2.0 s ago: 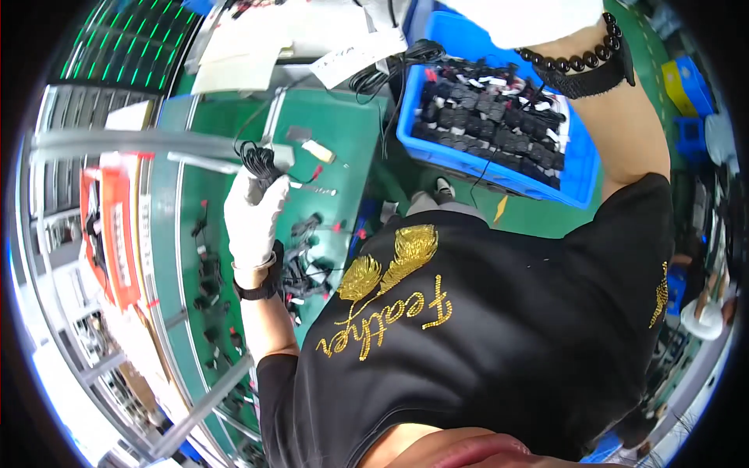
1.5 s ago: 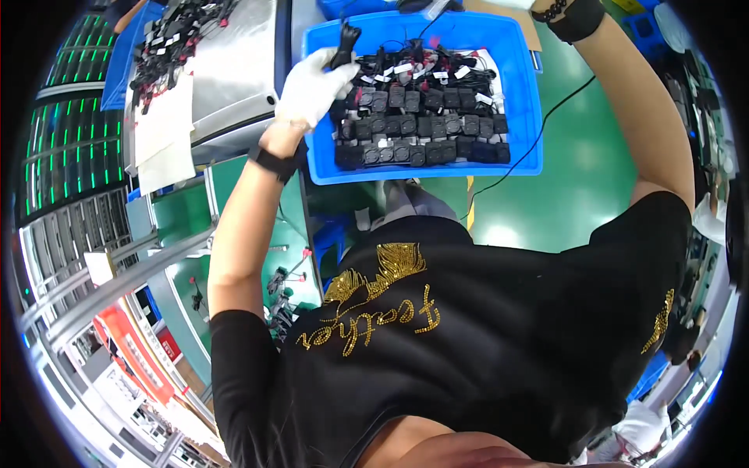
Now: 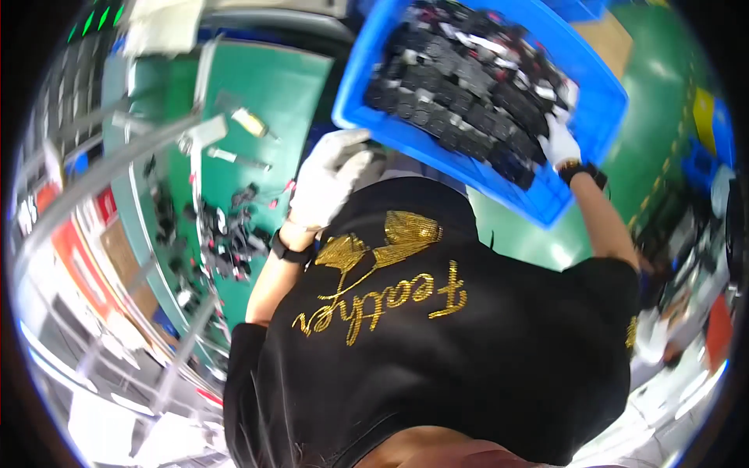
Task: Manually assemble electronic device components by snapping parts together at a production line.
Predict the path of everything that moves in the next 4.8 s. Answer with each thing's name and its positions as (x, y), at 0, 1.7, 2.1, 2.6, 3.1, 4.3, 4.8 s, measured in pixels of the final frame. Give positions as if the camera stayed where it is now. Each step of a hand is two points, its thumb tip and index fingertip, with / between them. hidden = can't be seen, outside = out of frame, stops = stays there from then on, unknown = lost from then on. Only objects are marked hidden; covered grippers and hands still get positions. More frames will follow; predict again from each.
black power adapter with cord: hidden (163, 212) (172, 276) (179, 271) (194, 266) (225, 272) (216, 243)
black power adapter with cord: hidden hidden (171, 168) (166, 248) (181, 246) (218, 255) (223, 229)
left hand: (368, 159)/(367, 138) (168, 229)/(160, 219) (173, 288)/(163, 263) (188, 271)/(167, 267) (203, 254)/(175, 261) (225, 260)/(200, 230) (168, 272)/(161, 255)
right hand: (543, 137)/(552, 115) (175, 166)/(173, 155) (175, 169)/(171, 161) (177, 261)/(151, 238) (200, 252)/(161, 237) (197, 257)/(195, 239) (197, 199)/(192, 228)

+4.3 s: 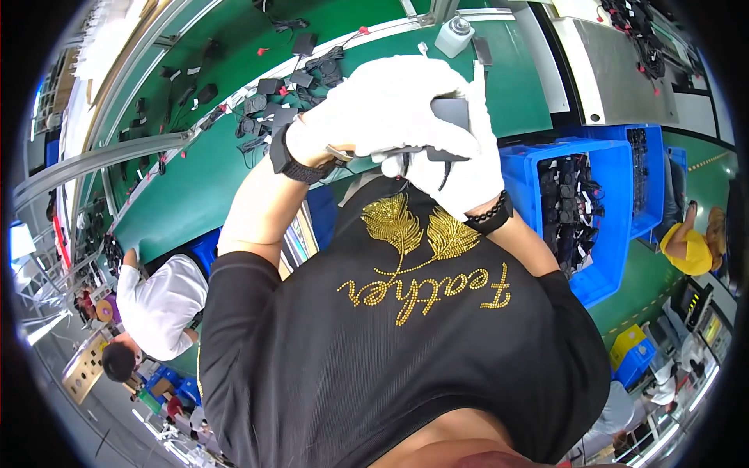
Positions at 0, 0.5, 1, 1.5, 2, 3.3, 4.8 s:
black power adapter with cord: (410, 143) (430, 110) (435, 111) (439, 111) (449, 104) (387, 122) (387, 111)
black power adapter with cord: (449, 126) (476, 121) (471, 130) (480, 113) (488, 116) (414, 99) (411, 85)
left hand: (456, 141)/(467, 89) (450, 60)/(453, 41) (512, 104)/(494, 95) (467, 60)/(480, 40) (475, 134)/(480, 90) (402, 88)/(404, 83) (392, 75)/(399, 68)
right hand: (452, 100)/(421, 78) (507, 82)/(438, 71) (429, 115)/(431, 92) (505, 105)/(454, 81) (440, 145)/(496, 78) (418, 84)/(415, 64) (424, 106)/(412, 87)

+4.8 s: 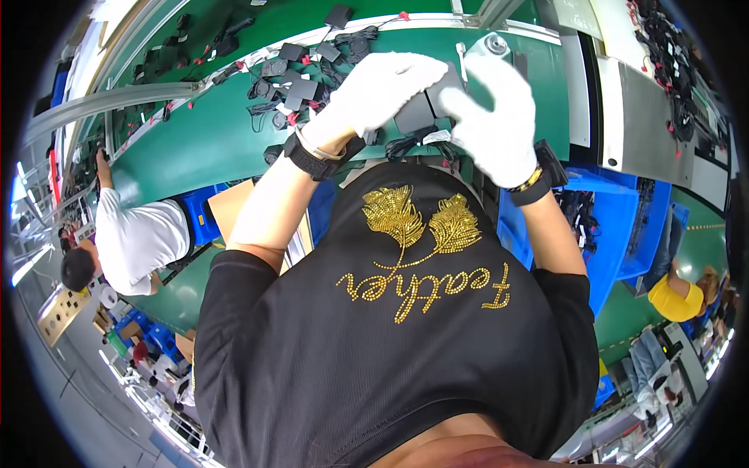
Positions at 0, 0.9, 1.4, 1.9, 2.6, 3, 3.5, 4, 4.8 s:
black power adapter with cord: (413, 111) (598, 152) (642, 274) (592, 186) hidden hidden hidden hidden hidden
black power adapter with cord: (445, 91) (619, 169) (644, 281) (593, 197) hidden hidden hidden hidden hidden
black power adapter with cord: hidden hidden hidden hidden outside outside outside (269, 11) (329, 55)
left hand: (429, 76)/(437, 70) (633, 142)/(640, 129) (528, 143)/(526, 139) (465, 138)/(452, 127) (431, 92)/(424, 82) outside outside (263, 18)/outside (302, 35)/(344, 29)
right hand: (454, 116)/(446, 94) (620, 189)/(606, 161) (643, 264)/(651, 286) (589, 176)/(597, 206) (589, 205)/(588, 222) (568, 96)/(565, 80) outside outside (398, 40)/(388, 13)

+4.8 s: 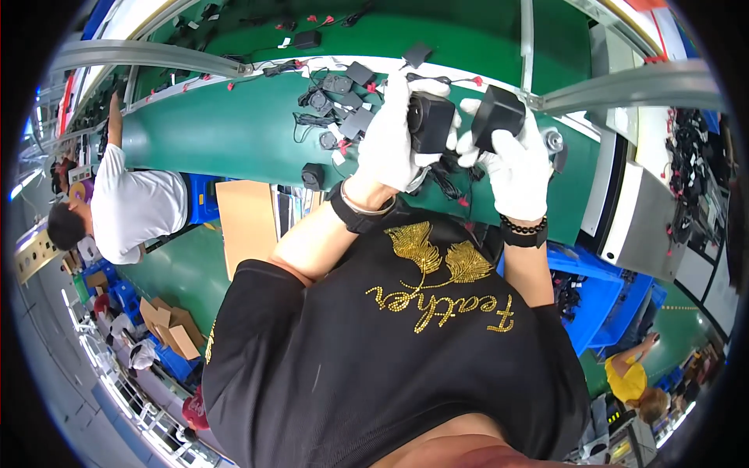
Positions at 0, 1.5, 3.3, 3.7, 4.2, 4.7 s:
black power adapter with cord: (429, 122) (448, 182) (481, 216) (482, 213) (486, 201) (482, 197)
black power adapter with cord: (497, 119) (476, 178) (489, 217) (489, 213) (510, 190) (535, 194)
left hand: (401, 80)/(439, 89) (467, 199)/(454, 133) (476, 203)/(495, 188) (477, 198)/(494, 181) (475, 157)/(499, 163) (461, 156)/(495, 161)
right hand: (496, 134)/(488, 93) (506, 198)/(504, 165) (505, 232)/(509, 213) (513, 217)/(517, 196) (522, 204)/(526, 172) (543, 205)/(529, 176)

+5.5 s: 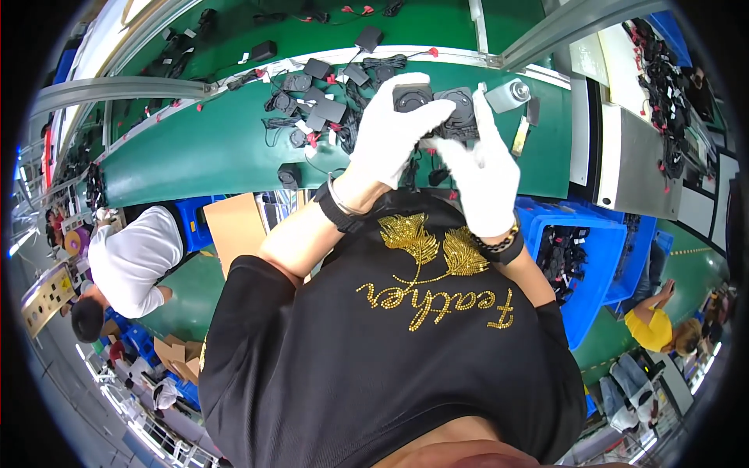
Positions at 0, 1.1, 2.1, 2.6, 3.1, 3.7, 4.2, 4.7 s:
black power adapter with cord: (412, 103) (470, 67) (496, 125) (492, 146) (525, 184) (551, 212) (560, 228) (527, 199)
black power adapter with cord: (456, 113) (508, 76) (531, 134) (524, 158) (550, 200) (576, 230) (579, 241) (555, 209)
black power adapter with cord: hidden hidden (415, 49) (432, 60) stops
black power adapter with cord: hidden hidden (444, 43) (464, 63) stops
left hand: (444, 112)/(428, 83) (423, 19)/(406, 2) (425, 93)/(405, 88) (508, 161)/(507, 131) (531, 216)/(543, 171) (552, 174)/(557, 187) (569, 224)/(575, 191) (532, 186)/(547, 179)
right hand: (448, 144)/(478, 98) (538, 80)/(480, 44) (544, 133)/(504, 101) (540, 159)/(507, 142) (556, 204)/(535, 186) (584, 232)/(560, 223) (589, 240)/(570, 224) (563, 213)/(547, 199)

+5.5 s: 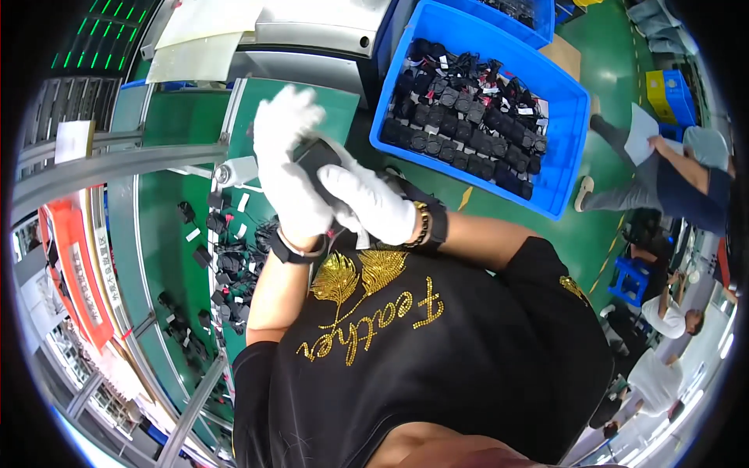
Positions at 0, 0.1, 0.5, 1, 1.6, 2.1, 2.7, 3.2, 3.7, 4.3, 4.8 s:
black power adapter with cord: (314, 161) (340, 143) (531, 34) (449, 67) hidden hidden hidden hidden hidden hidden hidden
black power adapter with cord: (330, 175) (356, 165) (543, 40) (462, 63) hidden hidden hidden hidden hidden hidden hidden
black power adapter with cord: (217, 200) (217, 200) (217, 200) (217, 200) (217, 200) (214, 206) (203, 231) (219, 273) (223, 272) (229, 284) (229, 284)
black power adapter with cord: hidden hidden hidden hidden (181, 196) (185, 187) (172, 317) (202, 321) (213, 318) (209, 325) (223, 323)
left hand: (282, 159)/(312, 108) (271, 118)/(296, 81) (306, 164)/(312, 156) (314, 222)/(313, 219) (254, 233)/(243, 234) (200, 177)/(188, 179) (180, 300)/(176, 272) (209, 293)/(201, 282) (246, 278)/(205, 286) (232, 301)/(217, 279) (252, 284)/(218, 293)
right hand: (319, 180)/(303, 159) (353, 169)/(342, 114) (521, 36)/(553, 31) (450, 60)/(488, 61) (462, 38)/(495, 39) (238, 221)/(214, 197) (213, 239)/(203, 228) (235, 286)/(201, 253) (243, 286)/(201, 251) (207, 265)/(190, 247) (226, 288)/(205, 271)

